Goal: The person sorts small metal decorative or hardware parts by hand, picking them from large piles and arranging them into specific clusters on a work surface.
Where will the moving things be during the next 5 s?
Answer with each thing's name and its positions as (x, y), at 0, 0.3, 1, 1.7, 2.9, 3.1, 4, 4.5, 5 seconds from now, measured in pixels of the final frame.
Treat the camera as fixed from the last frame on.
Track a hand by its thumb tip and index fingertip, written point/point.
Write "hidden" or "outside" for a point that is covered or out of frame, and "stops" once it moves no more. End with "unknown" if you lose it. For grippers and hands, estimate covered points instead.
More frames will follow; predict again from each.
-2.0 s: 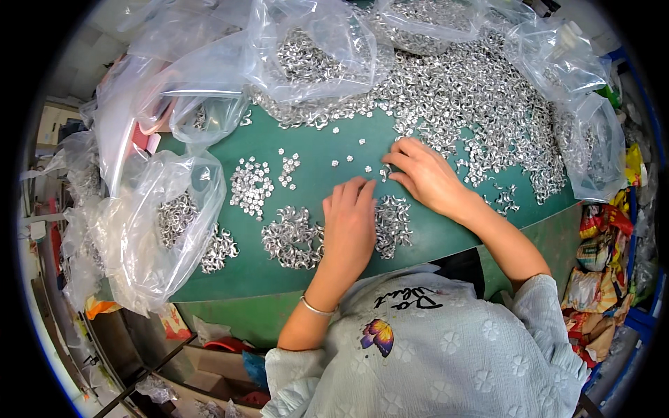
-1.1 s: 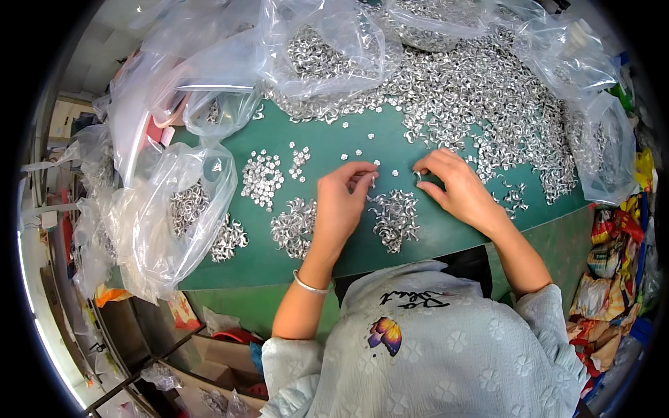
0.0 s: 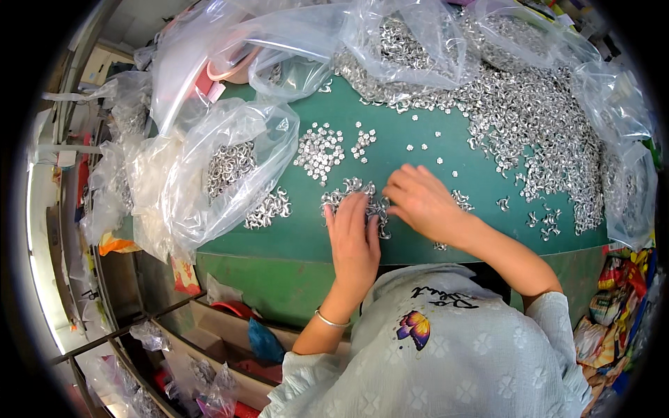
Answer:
left hand: (375, 219)/(367, 195) (398, 222)/(397, 199) (384, 200)/(382, 178) (402, 193)/(410, 160) (281, 215)/(274, 206) (299, 203)/(291, 187) (426, 142)/(438, 118) (417, 170)/(421, 161) (413, 148)/(417, 131)
right hand: (392, 214)/(391, 198) (453, 166)/(448, 146) (404, 160)/(400, 140) (448, 150)/(443, 139) (478, 131)/(481, 103) (450, 162)/(454, 130) (444, 142)/(445, 114) (473, 143)/(471, 127) (435, 143)/(438, 137)

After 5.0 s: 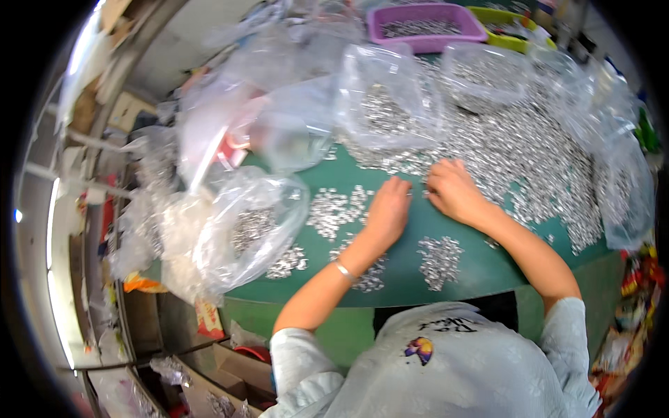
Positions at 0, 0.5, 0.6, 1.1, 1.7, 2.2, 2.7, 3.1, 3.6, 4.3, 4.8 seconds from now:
left hand: (410, 201)/(412, 185) (378, 216)/(378, 210) (360, 218)/(362, 209) (377, 223)/(379, 206) (414, 209)/(422, 185) (421, 213)/(431, 192) (425, 198)/(431, 183) (429, 206)/(435, 192) (436, 200)/(441, 192) (432, 230)/(438, 222) (420, 202)/(422, 192)
right hand: (429, 195)/(431, 188) (435, 187)/(433, 168) (435, 190)/(429, 165) (449, 201)/(441, 184) (438, 206)/(435, 177) (473, 221)/(469, 203) (471, 187)/(470, 176) (458, 201)/(459, 195) (459, 201)/(459, 194) (458, 218)/(458, 212) (452, 221)/(450, 213)

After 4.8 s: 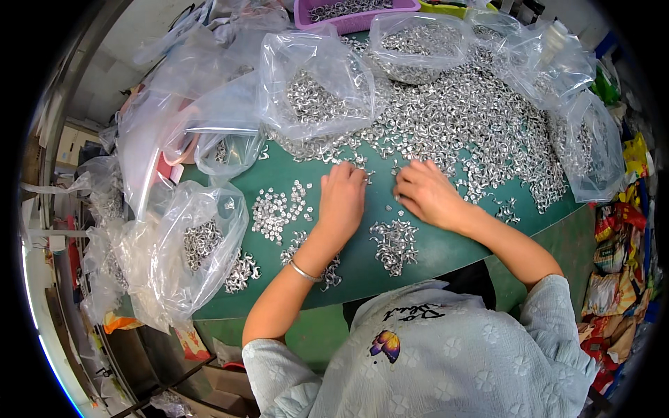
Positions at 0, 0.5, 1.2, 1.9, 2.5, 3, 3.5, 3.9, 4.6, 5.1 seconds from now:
left hand: (364, 186)/(364, 175) (340, 174)/(341, 158) (350, 173)/(353, 159) (333, 175)/(332, 164) (336, 194)/(331, 175) (360, 181)/(357, 172) (377, 200)/(377, 194) (385, 215)/(388, 199) (394, 219)/(394, 203) (386, 217)/(386, 204)
right hand: (402, 200)/(398, 192) (403, 207)/(401, 200) (387, 188)/(386, 184) (370, 155)/(369, 154) (384, 176)/(385, 173) (372, 154)/(372, 147) (406, 198)/(402, 193) (408, 211)/(401, 202) (409, 214)/(404, 207) (404, 211)/(398, 209)

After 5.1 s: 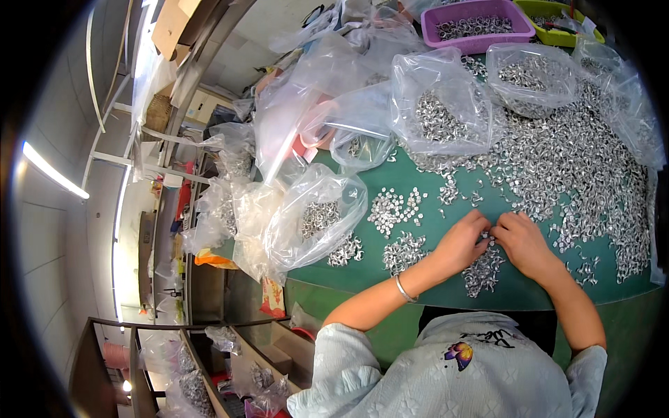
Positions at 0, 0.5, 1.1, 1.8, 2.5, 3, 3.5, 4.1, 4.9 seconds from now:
left hand: (484, 241)/(487, 230) (480, 238)/(485, 226) (484, 227)/(487, 218) (488, 202)/(493, 204) (496, 238)/(491, 231) (440, 197)/(451, 200) (414, 203)/(413, 189) (412, 203)/(414, 195) (463, 220)/(467, 214)
right hand: (501, 241)/(496, 237) (499, 233)/(498, 233) (505, 214)/(506, 209) (497, 205)/(494, 199) (524, 236)/(523, 230) (443, 212)/(440, 205) (454, 207)/(443, 197) (456, 225)/(446, 210) (509, 210)/(500, 193)

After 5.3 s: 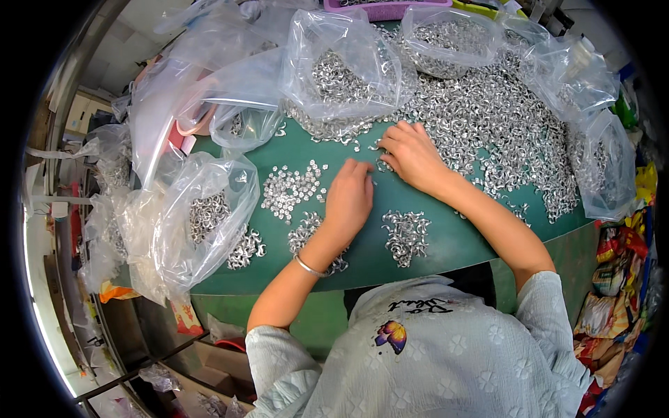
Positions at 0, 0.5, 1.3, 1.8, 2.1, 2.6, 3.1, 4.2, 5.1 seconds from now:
cluster of small curved silver parts: (406, 236) (406, 236) (406, 236) (411, 231) (405, 232) (401, 238) (410, 267) (463, 271) (460, 276)
sparse bunch of silver parts: (518, 211) (518, 211) (518, 211) (518, 211) (518, 211) (518, 211) (518, 211) (506, 218) hidden
left hand: (367, 179)/(369, 168) (366, 185)/(364, 178) (375, 176)/(379, 171) (395, 211)/(405, 193) (381, 237)/(384, 221) (400, 256)/(433, 259) (393, 252)/(427, 248) (466, 248)/(482, 255) (461, 249)/(484, 254)
right hand: (386, 159)/(384, 152) (385, 173)/(384, 163) (414, 155)/(411, 142) (420, 195)/(411, 188) (422, 204)/(410, 190) (394, 238)/(381, 218) (408, 287)/(395, 267) (505, 230)/(508, 208) (471, 286)/(469, 269)

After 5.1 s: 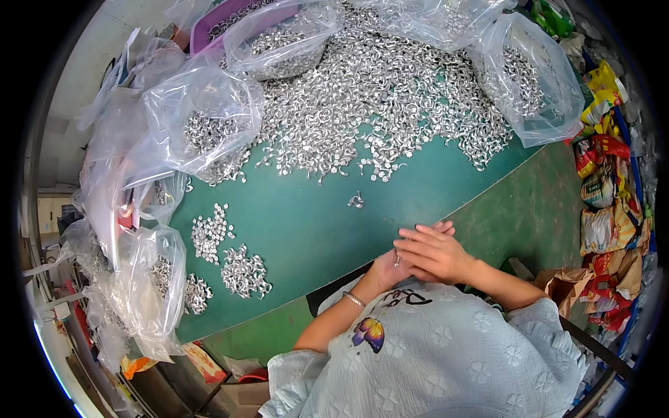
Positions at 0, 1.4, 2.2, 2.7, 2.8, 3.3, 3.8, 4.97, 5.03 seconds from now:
cluster of small curved silver parts: (401, 257) (398, 272) hidden hidden hidden hidden hidden hidden hidden
cluster of curved silver parts: (246, 272) (246, 272) (246, 272) (246, 272) (246, 272) (253, 262) (262, 264) (279, 279) (281, 280)
left hand: (395, 230)/(422, 226) (399, 250)/(417, 249) (237, 22)/(243, 10) (314, 242)/(310, 218) (286, 271)/(270, 259) (251, 260)/(232, 251) (269, 262)/(242, 251) (291, 272)/(339, 270) (290, 274)/(332, 271)
right hand: (412, 266)/(400, 251) (430, 241)/(427, 232) (406, 202)/(412, 184) (391, 214)/(386, 196) (372, 230)/(361, 212) (249, 255)/(233, 242) (264, 261)/(245, 248) (299, 295)/(267, 286) (304, 297)/(273, 290)

